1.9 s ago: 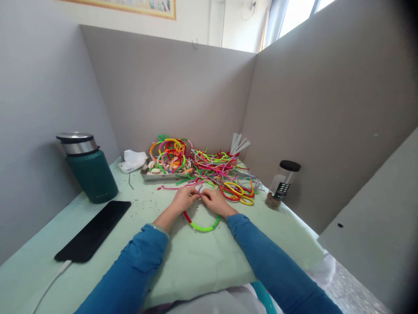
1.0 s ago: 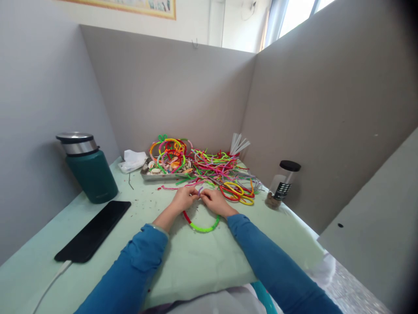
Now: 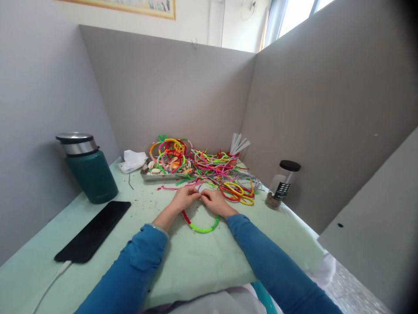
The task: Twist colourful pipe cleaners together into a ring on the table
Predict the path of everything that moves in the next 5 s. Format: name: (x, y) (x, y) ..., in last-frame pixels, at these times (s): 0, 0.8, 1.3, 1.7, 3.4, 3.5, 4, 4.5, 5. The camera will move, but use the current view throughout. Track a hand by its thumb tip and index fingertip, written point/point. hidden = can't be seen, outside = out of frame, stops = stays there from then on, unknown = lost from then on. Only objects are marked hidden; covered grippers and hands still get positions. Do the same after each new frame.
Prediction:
left hand: (200, 194)/(198, 198) (199, 194)/(196, 198) (199, 193)/(195, 197) (200, 192)/(195, 196) (199, 192)/(194, 196) (199, 192)/(194, 196) (198, 191)/(194, 196) (197, 188)/(193, 194) (196, 187)/(192, 192)

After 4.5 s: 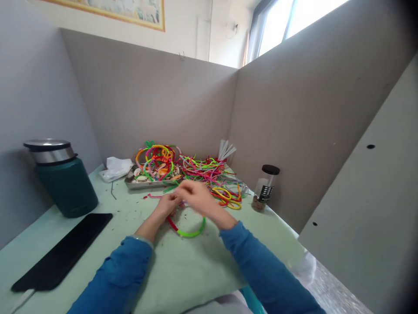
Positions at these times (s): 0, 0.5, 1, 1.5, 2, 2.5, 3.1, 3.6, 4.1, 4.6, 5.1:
red-handled scissors: (215, 195) (211, 195) (208, 197) (203, 205) (202, 203) (201, 204) (207, 198) (213, 200) stops
left hand: (185, 196)/(181, 201) (184, 194)/(180, 200) (178, 193)/(178, 197) (176, 191)/(176, 196) (175, 192)/(176, 195) (176, 192)/(176, 195) (175, 193)/(174, 194) (182, 192)/(182, 197) (187, 202)/(185, 206) (185, 200)/(184, 198) (183, 200)/(185, 197)
right hand: (179, 193)/(177, 197) (216, 194)/(213, 190) (207, 197)/(207, 185) (209, 206)/(202, 197) (209, 205)/(202, 197) (206, 205)/(201, 198) (209, 201)/(206, 192) (191, 198)/(189, 195) (190, 202)/(188, 205) (191, 199)/(190, 205) (197, 191)/(190, 196)

